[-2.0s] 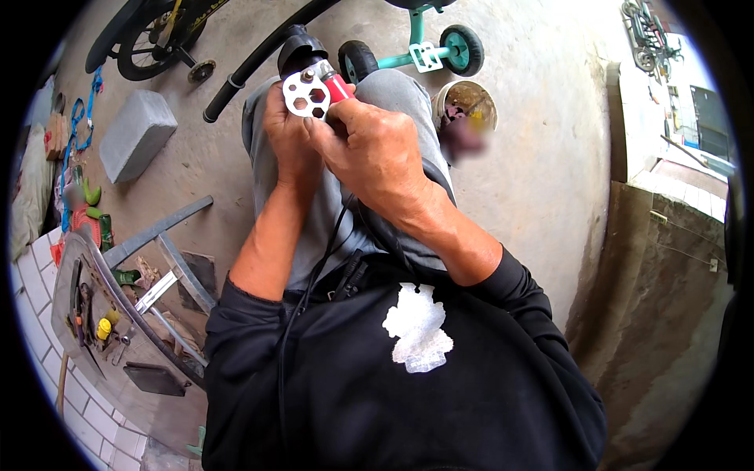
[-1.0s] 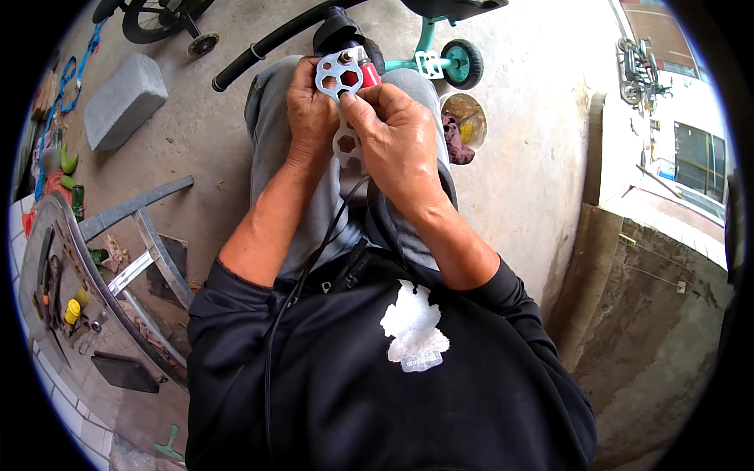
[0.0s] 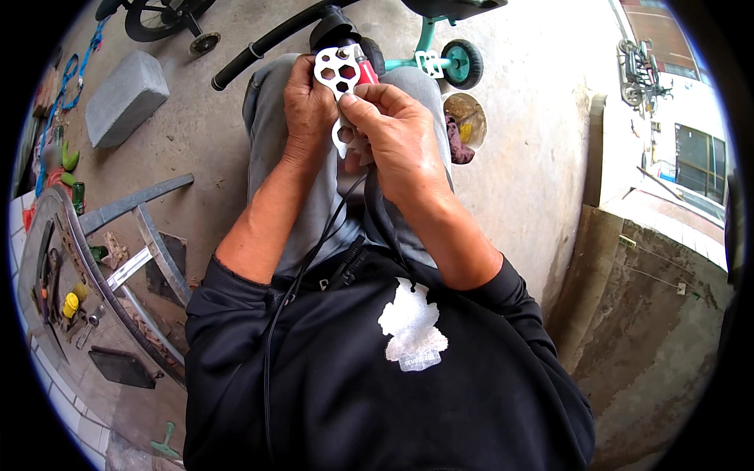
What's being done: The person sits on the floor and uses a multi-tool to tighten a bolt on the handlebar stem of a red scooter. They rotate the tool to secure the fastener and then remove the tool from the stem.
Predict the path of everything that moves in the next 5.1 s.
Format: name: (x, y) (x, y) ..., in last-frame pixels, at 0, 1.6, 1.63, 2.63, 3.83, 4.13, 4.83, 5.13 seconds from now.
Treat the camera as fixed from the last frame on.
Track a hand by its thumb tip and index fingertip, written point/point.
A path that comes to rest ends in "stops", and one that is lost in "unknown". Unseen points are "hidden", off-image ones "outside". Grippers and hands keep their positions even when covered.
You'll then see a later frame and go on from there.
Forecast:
silver multi-hole wrench: (342, 97) (383, 64) (384, 64) (422, 113) (423, 96) (377, 104) (353, 105) (350, 104)
red scooter frame with black handlebar and fork: (368, 80) (371, 109) (372, 108) (369, 104) (372, 103) stops
right hand: (346, 96)/(345, 98) (402, 36)/(400, 35) (402, 36)/(400, 36) (434, 99)/(432, 105) (434, 106)/(418, 111) (387, 109)/(370, 117) (358, 104)/(337, 114) (353, 104)/(333, 113)

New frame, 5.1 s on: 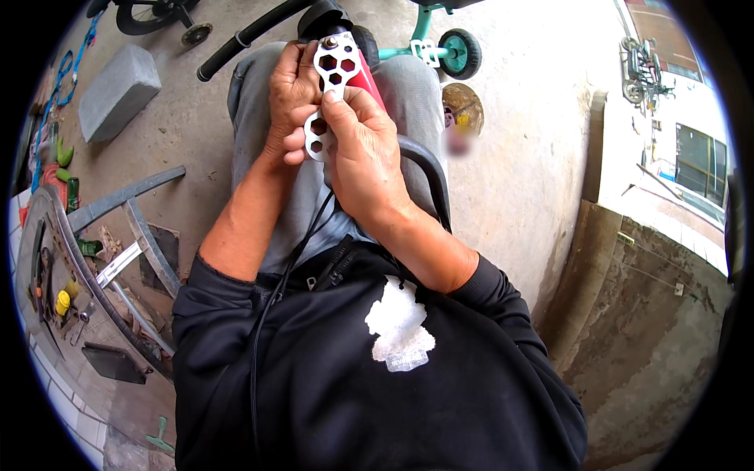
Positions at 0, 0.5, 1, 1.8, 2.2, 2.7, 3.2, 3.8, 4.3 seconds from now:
silver multi-hole wrench: (332, 92) (362, 83) (388, 41) (349, 91) (334, 95) (326, 94) (361, 83) (412, 49) (371, 82)
right hand: (335, 92)/(315, 102) (364, 84)/(350, 96) (412, 46)/(402, 51) (358, 95)/(339, 98) (344, 103)/(317, 108) (334, 97)/(306, 104) (364, 83)/(352, 95) (423, 56)/(409, 63) (383, 85)/(365, 86)

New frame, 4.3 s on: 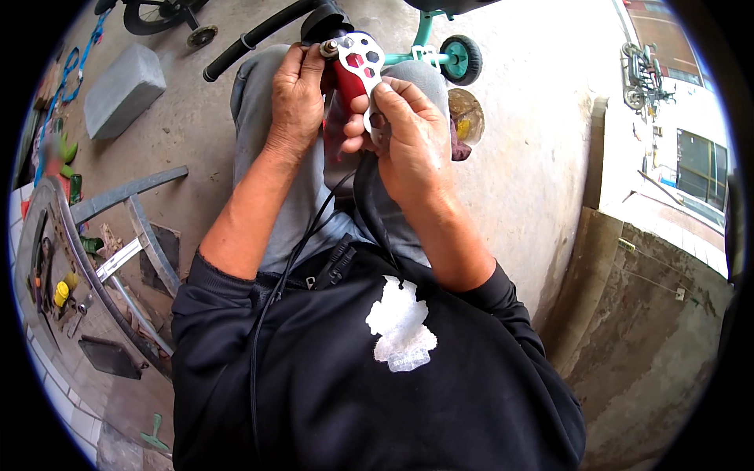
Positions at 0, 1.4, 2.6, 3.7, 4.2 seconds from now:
silver multi-hole wrench: (371, 82) (339, 95) (427, 107) (410, 253) (420, 253)
right hand: (382, 85)/(365, 87) (342, 96)/(324, 117) (437, 126)/(437, 110) (422, 274)/(428, 262) (447, 178)/(453, 166)

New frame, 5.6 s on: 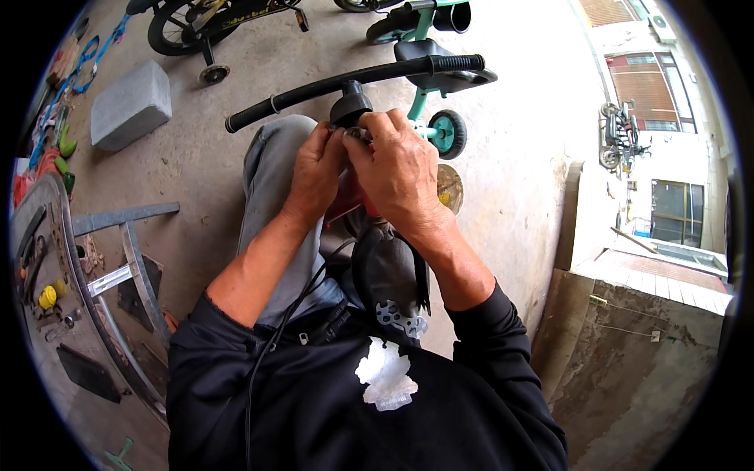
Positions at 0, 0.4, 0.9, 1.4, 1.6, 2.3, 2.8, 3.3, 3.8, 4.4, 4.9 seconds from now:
left hand: (341, 133)/(351, 136) (341, 132)/(351, 134) (342, 132)/(351, 136) (342, 131)/(351, 134) (341, 132)/(352, 134) (342, 129)/(352, 132) (341, 131)/(350, 135) (341, 129)/(352, 132) (354, 131)/(361, 131) (358, 131)/(363, 134) (348, 136)/(358, 138)

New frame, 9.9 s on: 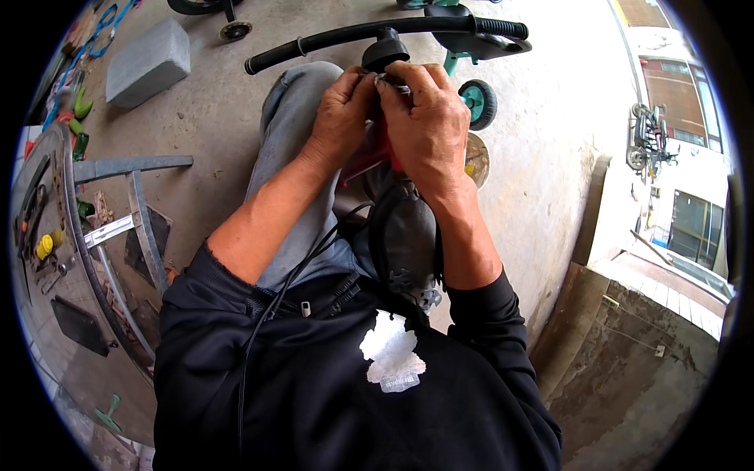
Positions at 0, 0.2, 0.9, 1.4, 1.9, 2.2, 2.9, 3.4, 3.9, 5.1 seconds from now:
red scooter frame with black handlebar and fork: (397, 127) (395, 126) (377, 133) (359, 135) (351, 100) (346, 95) (376, 112) (379, 116) (399, 132) (395, 132)
left hand: (371, 77)/(384, 81) (369, 78)/(382, 81) (357, 76)/(373, 75) (351, 75)/(367, 76) (324, 63)/(342, 56) (324, 54)/(345, 52) (347, 66)/(359, 64) (347, 73)/(355, 67) (364, 87)/(376, 84) (358, 79)/(379, 80)
right hand: (381, 87)/(395, 72) (386, 86)/(397, 71) (378, 85)/(384, 72) (380, 85)/(393, 75) (380, 111)/(390, 109) (371, 111)/(386, 107) (406, 128)/(415, 137) (410, 124)/(419, 135) (427, 131)/(425, 142) (430, 138)/(420, 141)

